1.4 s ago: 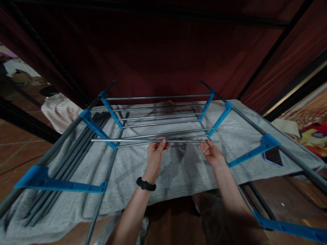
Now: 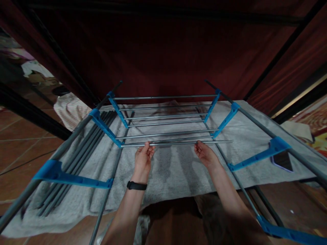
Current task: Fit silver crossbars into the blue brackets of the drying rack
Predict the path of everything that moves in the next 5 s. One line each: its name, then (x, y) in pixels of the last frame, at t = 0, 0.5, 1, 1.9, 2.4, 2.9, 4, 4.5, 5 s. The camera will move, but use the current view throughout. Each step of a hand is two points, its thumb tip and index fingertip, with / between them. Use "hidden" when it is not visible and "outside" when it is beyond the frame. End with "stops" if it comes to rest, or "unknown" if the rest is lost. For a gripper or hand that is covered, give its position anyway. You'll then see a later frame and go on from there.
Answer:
silver metal crossbar: (178, 143) (179, 143) (179, 142) (185, 141) (186, 142) (191, 142) (172, 146) (170, 147) (169, 149)
left hand: (149, 142)/(148, 145) (135, 144)/(137, 144) (130, 145)/(133, 145) (131, 143)/(132, 145) (134, 149)/(127, 146) (146, 148)/(146, 143) (156, 151)/(159, 148) (153, 152)/(156, 149) (154, 154)/(156, 150)
right hand: (198, 142)/(200, 143) (200, 141)/(203, 143) (198, 142)/(201, 142) (198, 141)/(200, 141) (196, 143)/(199, 142) (197, 141)/(200, 141) (208, 140)/(207, 140) (217, 141)/(216, 140) (223, 142)/(220, 140)

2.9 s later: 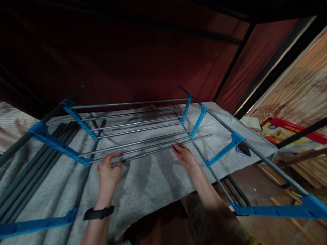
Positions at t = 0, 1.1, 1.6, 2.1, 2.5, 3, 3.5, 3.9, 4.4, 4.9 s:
silver metal crossbar: (170, 146) (150, 154) (149, 156) (148, 158) (146, 160) (148, 158) (149, 158) (151, 157) (152, 157) (157, 155)
left hand: (121, 162)/(120, 156) (133, 163)/(136, 159) (129, 165)/(133, 160) (131, 167)/(134, 162) (136, 166)/(138, 163) (139, 164)/(141, 162) (142, 164)/(143, 161) (144, 163)/(145, 161) (144, 165)/(147, 160) (140, 164)/(142, 160)
right hand: (175, 145)/(178, 145) (186, 142)/(185, 142) (194, 141)/(193, 141) (199, 142)/(196, 141) (197, 142)/(196, 142) (185, 142)/(185, 143) (172, 148)/(173, 148) (168, 150)/(169, 150) (169, 150)/(170, 150) (174, 148)/(176, 147)

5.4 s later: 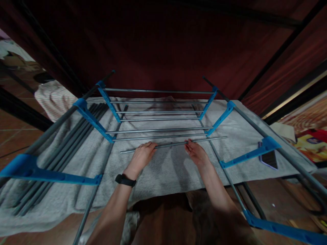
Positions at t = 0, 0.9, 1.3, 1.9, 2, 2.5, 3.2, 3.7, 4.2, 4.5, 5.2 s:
silver metal crossbar: (174, 144) (178, 143) (175, 143) (175, 142) (175, 142) (174, 141) (173, 141) (171, 141) (169, 141) (168, 141) (165, 139)
left hand: (155, 150)/(157, 147) (151, 151)/(158, 147) (147, 151)/(155, 146) (145, 147)/(146, 146) (144, 146)/(145, 145) (136, 142)/(134, 139) (130, 141)/(122, 137) (132, 139)/(130, 140) (143, 139)/(140, 142) (148, 140)/(145, 142) (144, 137)/(143, 137)
right hand: (188, 141)/(190, 141) (193, 141)/(194, 141) (194, 140)/(195, 140) (197, 139)/(198, 139) (197, 139)/(198, 139) (197, 140)/(199, 139) (196, 140)/(198, 139) (194, 140)/(196, 139) (191, 141)/(193, 140) (190, 142)/(191, 140) (197, 141)/(199, 140)

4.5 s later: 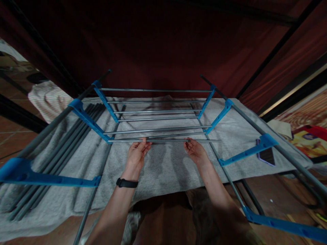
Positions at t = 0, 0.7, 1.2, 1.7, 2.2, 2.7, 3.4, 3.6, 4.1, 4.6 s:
silver metal crossbar: (167, 141) (164, 139) (160, 139) (159, 139) (155, 138) (154, 138) (153, 137) (153, 137) (155, 138) (156, 140)
left hand: (147, 140)/(144, 142) (143, 137)/(142, 137) (153, 139)/(151, 137) (156, 139)/(154, 137) (153, 139)/(151, 137) (148, 137)/(146, 136) (142, 137)/(141, 134) (147, 137)/(145, 135) (157, 139)/(155, 137) (162, 141)/(160, 138)
right hand: (189, 141)/(190, 139) (196, 140)/(198, 139) (190, 140)/(192, 139) (190, 141)/(192, 140) (190, 142)/(192, 141) (191, 143)/(194, 142) (192, 143)/(196, 142) (193, 143)/(197, 142) (198, 143)/(202, 141) (202, 143)/(207, 142)

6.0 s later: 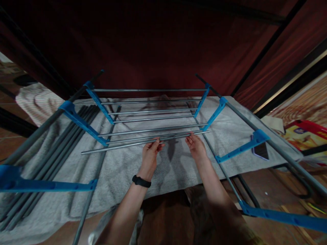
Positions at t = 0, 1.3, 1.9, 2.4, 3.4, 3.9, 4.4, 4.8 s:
silver metal crossbar: (158, 140) (160, 141) (159, 140) (158, 141) (162, 141) (166, 141) stops
left hand: (160, 140)/(160, 140) (155, 139)/(156, 141) (154, 139)/(154, 141) (154, 140)/(153, 140) (142, 140)/(145, 142) (126, 145)/(132, 144) (121, 147)/(127, 144) (130, 144)/(130, 144)
right hand: (191, 133)/(193, 135) (178, 137)/(180, 137) (180, 136)/(181, 139) (180, 139)/(182, 138) (186, 137)/(189, 138) (191, 136)/(192, 137) stops

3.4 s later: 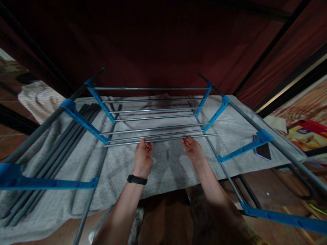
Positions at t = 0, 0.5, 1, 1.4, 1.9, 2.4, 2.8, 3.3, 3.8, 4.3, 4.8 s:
silver metal crossbar: (163, 140) (167, 140) (167, 140) (166, 140) (164, 141) (159, 142) (159, 142) (157, 143) stops
left hand: (143, 139)/(146, 141) (127, 143)/(133, 143) (122, 146)/(128, 143) (131, 143)/(131, 143) (137, 145)/(135, 143) (127, 145)/(126, 143) (131, 143)/(131, 142) (137, 143)/(136, 142) (133, 143)/(133, 142) stops
right hand: (188, 137)/(190, 138) (193, 135)/(193, 136) (194, 135)/(194, 136) (192, 136)/(193, 136) (191, 137)/(192, 136) (198, 136)/(199, 136) (198, 136)/(199, 135) (195, 137)/(195, 136) stops

